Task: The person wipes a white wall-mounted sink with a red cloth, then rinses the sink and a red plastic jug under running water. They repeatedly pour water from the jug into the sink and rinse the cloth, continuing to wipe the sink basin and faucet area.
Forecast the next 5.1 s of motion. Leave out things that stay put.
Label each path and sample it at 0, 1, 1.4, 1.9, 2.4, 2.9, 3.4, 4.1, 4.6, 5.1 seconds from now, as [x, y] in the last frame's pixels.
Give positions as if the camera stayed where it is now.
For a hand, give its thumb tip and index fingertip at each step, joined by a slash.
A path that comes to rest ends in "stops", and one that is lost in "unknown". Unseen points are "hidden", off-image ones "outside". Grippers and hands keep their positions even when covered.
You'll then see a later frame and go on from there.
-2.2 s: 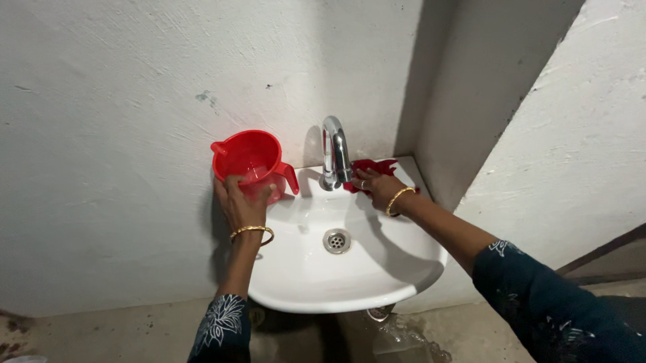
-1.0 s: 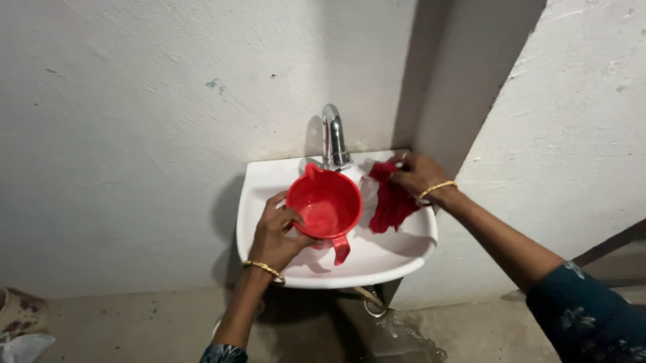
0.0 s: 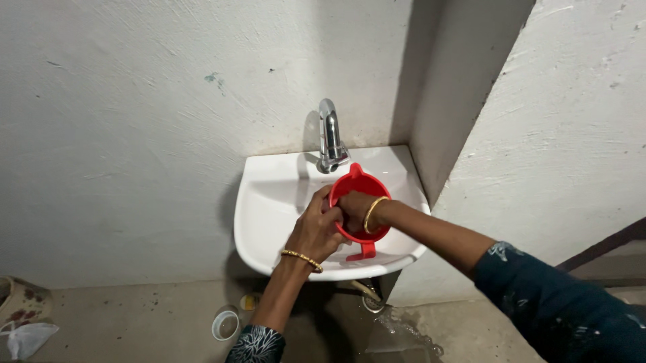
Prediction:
red plastic jug: [360, 208] [345, 204] [304, 198] [279, 190] [276, 190] [292, 192] [298, 193] [297, 189] [337, 193] [389, 222]
red cloth: [348, 218] [340, 209] [359, 185] [364, 192] [384, 195] [380, 179] [378, 172] [385, 181] [397, 222] [434, 230]
left hand: [348, 242]/[340, 220] [336, 235]/[329, 215] [303, 229]/[289, 213] [283, 220]/[266, 208] [278, 217]/[263, 206] [291, 218]/[278, 208] [296, 220]/[283, 209] [299, 219]/[284, 207] [337, 219]/[317, 203] [378, 233]/[361, 220]
right hand: [347, 233]/[342, 225] [333, 215]/[329, 212] [352, 171]/[351, 171] [341, 177]/[349, 185] [380, 200]/[366, 198] [361, 150]/[381, 190] [370, 163]/[377, 183] [369, 174]/[371, 173] [384, 219]/[352, 189] [418, 235]/[407, 211]

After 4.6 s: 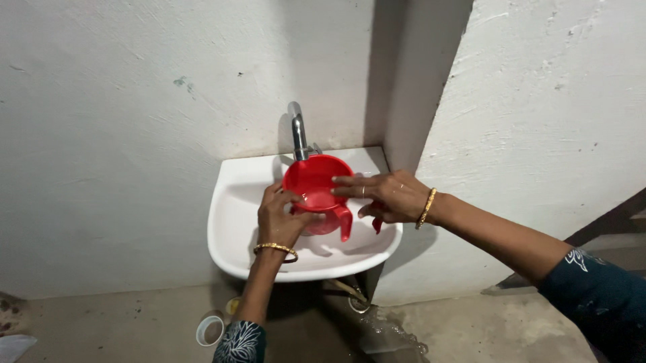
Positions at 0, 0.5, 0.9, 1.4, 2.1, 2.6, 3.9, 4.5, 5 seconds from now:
red plastic jug: [320, 192] [370, 219] [370, 219] [375, 207] [418, 232] [436, 229] [437, 227] [319, 225] [369, 240]
red cloth: [378, 218] [413, 225] [396, 212] [390, 201] [400, 215] [432, 209] [421, 211] [329, 214] [365, 227]
left hand: [319, 217]/[300, 201] [359, 230]/[343, 217] [325, 219]/[314, 204] [289, 214]/[283, 206] [314, 245]/[308, 221] [329, 245]/[318, 217] [277, 242]/[265, 222] [272, 234]/[265, 210] [270, 230]/[262, 206]
right hand: [365, 215]/[334, 187] [398, 231]/[387, 208] [363, 197]/[374, 188] [357, 186]/[376, 176] [401, 233]/[397, 215] [428, 228]/[426, 209] [426, 234]/[418, 212] [325, 233]/[328, 214] [365, 249]/[370, 228]

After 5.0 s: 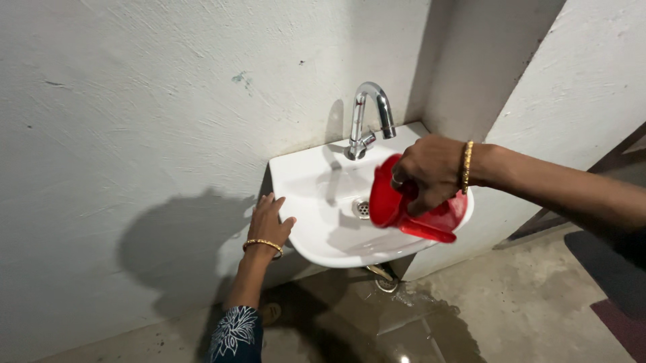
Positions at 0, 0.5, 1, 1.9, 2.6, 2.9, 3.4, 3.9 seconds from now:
red plastic jug: [416, 203] [354, 202] [381, 217] [347, 201] [356, 196] [387, 208] [385, 164] [396, 180]
red cloth: [409, 191] [340, 176] [397, 201] [374, 201] [380, 198] [416, 202] [412, 149] [421, 176]
left hand: [295, 220]/[282, 198] [294, 220]/[283, 196] [294, 213]/[283, 189] [297, 210]/[283, 179] [301, 208]/[287, 179] [304, 209]/[290, 180] [306, 209]/[291, 182] [310, 209]/[293, 182]
right hand: [414, 211]/[413, 192] [341, 200]/[338, 180] [368, 197]/[371, 183] [347, 188]/[363, 180] [353, 184]/[362, 173] [387, 192]/[405, 188] [388, 122]/[396, 140] [401, 142]/[417, 159]

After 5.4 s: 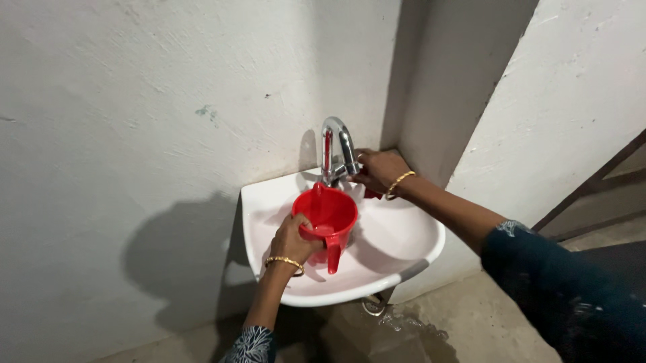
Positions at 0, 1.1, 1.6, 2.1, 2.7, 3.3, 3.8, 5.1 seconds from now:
red plastic jug: [326, 220] [321, 217] [317, 220] [321, 226] [328, 226] [329, 226] [329, 225] [327, 236]
red cloth: [373, 193] [358, 189] [358, 190] [348, 176] [331, 207] [335, 202] [341, 207] [337, 209]
chrome faucet handle: [344, 170] [334, 172] [317, 174] stops
left hand: [327, 245]/[308, 229] [328, 248]/[313, 232] [332, 248]/[311, 235] [333, 253]/[313, 237] [338, 250]/[321, 236] [337, 249]/[318, 237] [338, 250]/[319, 237] [317, 185]/[332, 194]
right hand: [350, 179]/[353, 157] [353, 182]/[351, 175] [349, 186]/[347, 181] [342, 185]/[346, 177] [326, 203]/[315, 197] [328, 189]/[322, 183] [334, 201]/[330, 188] [321, 202]/[330, 200]

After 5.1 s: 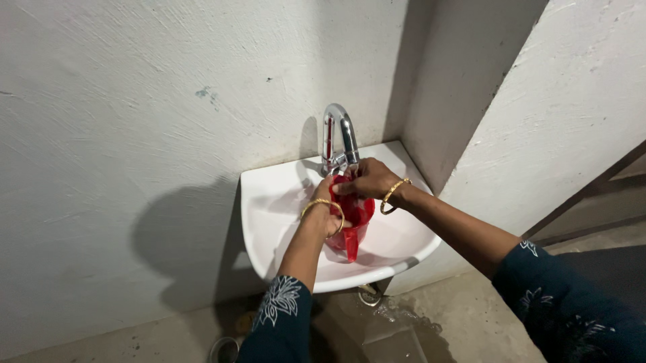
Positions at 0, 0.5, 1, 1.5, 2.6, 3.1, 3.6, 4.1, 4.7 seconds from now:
red cloth: [351, 200] [357, 199] [352, 182] [343, 182] hidden hidden [350, 213] [350, 206] [352, 199]
left hand: [332, 175]/[346, 185] [340, 192]/[338, 187] [325, 175]/[347, 181] [326, 168]/[352, 195] [315, 175]/[345, 190] [313, 172]/[346, 189] [322, 180]/[347, 193] [309, 176]/[351, 186] [325, 176]/[346, 196]
right hand: [336, 191]/[345, 190] [355, 165]/[359, 170] [338, 174]/[338, 181] [344, 162]/[342, 170] [332, 188]/[317, 176] [327, 183]/[344, 198] [330, 186]/[346, 196] [340, 189]/[344, 184] [345, 176]/[345, 166]

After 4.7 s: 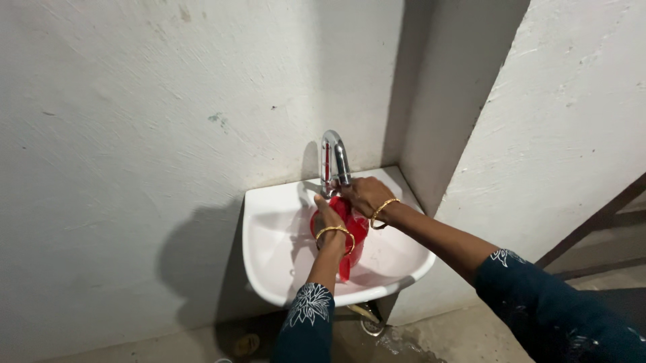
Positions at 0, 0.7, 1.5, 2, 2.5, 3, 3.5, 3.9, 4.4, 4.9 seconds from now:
red cloth: [346, 215] [347, 207] [347, 207] [346, 203] [345, 201] hidden hidden hidden [354, 201] hidden
chrome faucet handle: [336, 184] [347, 175] [345, 173] [344, 173] [336, 168] stops
left hand: [320, 194]/[342, 213] [330, 192]/[352, 202] [331, 190]/[356, 201] [326, 188]/[352, 200] [334, 192]/[352, 196] [328, 161]/[335, 192] [334, 169]/[336, 198] [336, 172]/[337, 202] [328, 172]/[352, 199] [341, 177]/[337, 208]
right hand: [337, 193]/[338, 184] [350, 185]/[348, 179] [350, 180]/[347, 178] [348, 174]/[346, 171] [365, 205]/[342, 174] [345, 196]/[344, 178] [342, 207]/[356, 201] [346, 209]/[352, 196] [356, 198]/[352, 182] [343, 212]/[356, 204]

